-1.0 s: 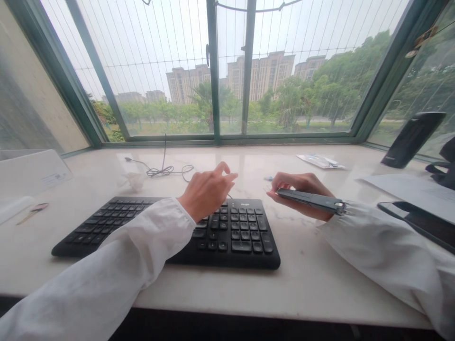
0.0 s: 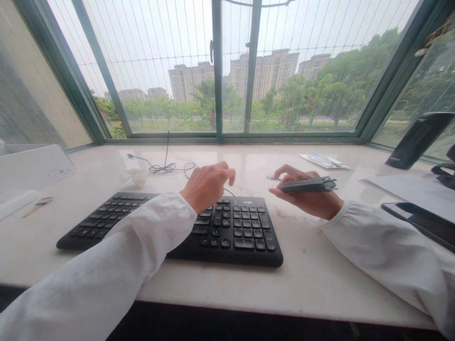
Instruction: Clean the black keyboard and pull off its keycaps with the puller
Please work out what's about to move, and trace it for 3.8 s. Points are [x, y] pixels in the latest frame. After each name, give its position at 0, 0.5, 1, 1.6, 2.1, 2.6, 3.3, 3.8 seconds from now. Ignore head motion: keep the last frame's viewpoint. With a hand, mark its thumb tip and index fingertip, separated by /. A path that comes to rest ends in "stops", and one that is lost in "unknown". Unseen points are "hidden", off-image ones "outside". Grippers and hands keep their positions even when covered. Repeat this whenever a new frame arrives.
dark grey keycap puller: [306, 186] [305, 187] [307, 186] [306, 167] [295, 168] [285, 173] stops
left hand: [218, 179]/[229, 186] [221, 188]/[233, 198] [222, 186]/[228, 196] [226, 188]/[230, 199] [232, 191]/[233, 200] [232, 192]/[234, 202] [236, 192]/[238, 200] [237, 193]/[237, 202]
right hand: [272, 189]/[276, 182] [273, 190]/[276, 184] [273, 189]/[276, 183] [268, 184]/[278, 178] [267, 179]/[269, 189] [263, 190]/[267, 198] [264, 195]/[266, 195] [264, 198]/[266, 199]

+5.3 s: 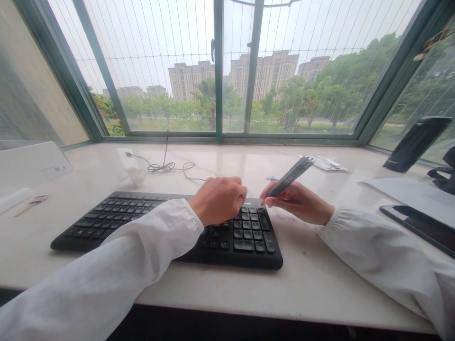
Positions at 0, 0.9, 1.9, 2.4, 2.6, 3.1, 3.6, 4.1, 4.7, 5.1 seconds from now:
dark grey keycap puller: [289, 178] [301, 195] [307, 224] [306, 227] [308, 229] [313, 243] [308, 248] [311, 229] [310, 218] [294, 184]
right hand: [265, 204]/[262, 201] [270, 215]/[264, 208] [277, 219]/[264, 216] [272, 218]/[262, 215] [273, 217]/[263, 216] [285, 219]/[265, 218] [278, 219]/[261, 219] [272, 217]/[261, 212] [268, 213]/[264, 212] [263, 208]/[264, 206]

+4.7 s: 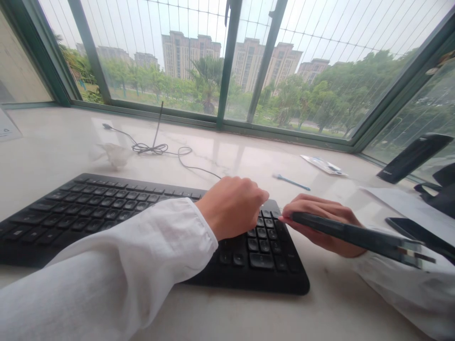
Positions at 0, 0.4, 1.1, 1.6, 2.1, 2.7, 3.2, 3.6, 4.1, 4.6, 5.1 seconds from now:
dark grey keycap puller: [352, 236] [328, 190] [320, 188] [307, 178] [303, 175] [297, 173] stops
right hand: [288, 220]/[285, 219] [281, 214]/[283, 211] [280, 210]/[281, 209] [282, 204]/[282, 208] [283, 203]/[284, 210] [280, 200]/[280, 207] [281, 198]/[282, 208] [279, 198]/[282, 208] [281, 196]/[285, 210] stops

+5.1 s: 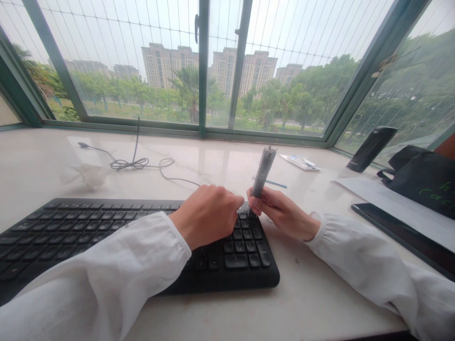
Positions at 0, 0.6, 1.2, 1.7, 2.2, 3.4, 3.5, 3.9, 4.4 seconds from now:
left hand: [231, 207]/[227, 215] [230, 207]/[228, 216] [230, 207]/[229, 215] [230, 208]/[228, 215] [230, 208]/[228, 215] [270, 281]/[240, 222] [271, 282]/[241, 222] [271, 282]/[242, 219] [272, 282]/[245, 216]
right hand: [250, 198]/[259, 209] [251, 198]/[260, 210] [250, 199]/[258, 209] [250, 198]/[258, 209] [251, 199]/[257, 210] [252, 201]/[255, 209] [252, 201]/[255, 208] [252, 206]/[252, 209] [251, 205]/[248, 203]

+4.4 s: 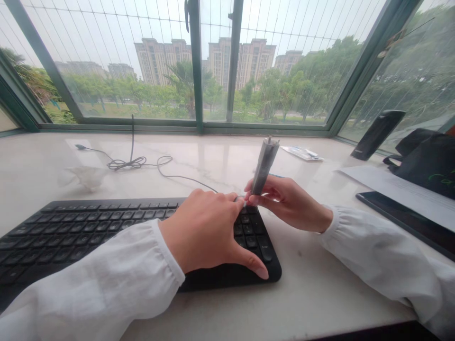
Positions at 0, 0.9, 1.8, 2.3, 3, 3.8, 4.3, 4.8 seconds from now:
dark grey keycap puller: [264, 168] [258, 166] [279, 189] [305, 210] [309, 233] [292, 183] [281, 178] [281, 177]
left hand: [273, 276]/[245, 210] [272, 275]/[246, 210] [270, 273]/[249, 210] [274, 277]/[246, 212] [273, 274]/[246, 212] [273, 276]/[241, 218] stops
right hand: [250, 199]/[247, 197] [249, 195]/[248, 196] [257, 211]/[253, 205] [260, 212]/[258, 208] [272, 215]/[257, 213] [257, 207]/[257, 202] [256, 201]/[257, 197] [259, 206]/[255, 201]

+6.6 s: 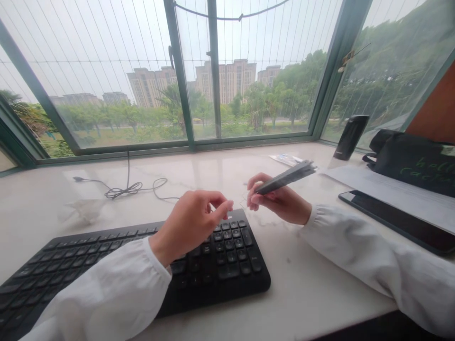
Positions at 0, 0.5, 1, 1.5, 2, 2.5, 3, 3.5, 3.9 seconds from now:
dark grey keycap puller: [284, 178] [267, 165] [261, 169] [267, 168] [268, 171] [267, 172] [267, 172] [283, 187] [291, 214]
left hand: [236, 203]/[231, 218] [238, 220]/[241, 221] [229, 221]/[248, 226] [225, 239]/[221, 240] [174, 290]/[179, 284] [175, 291]/[171, 294] [182, 240]/[173, 250] [220, 220]/[216, 217] [230, 232]/[228, 219]
right hand: [251, 198]/[249, 193] [251, 187]/[253, 196] [249, 193]/[253, 203] [252, 191]/[255, 200] [250, 199]/[252, 201] [250, 202]/[253, 204] [250, 200]/[251, 202] [252, 217]/[253, 210] [250, 228]/[253, 221]

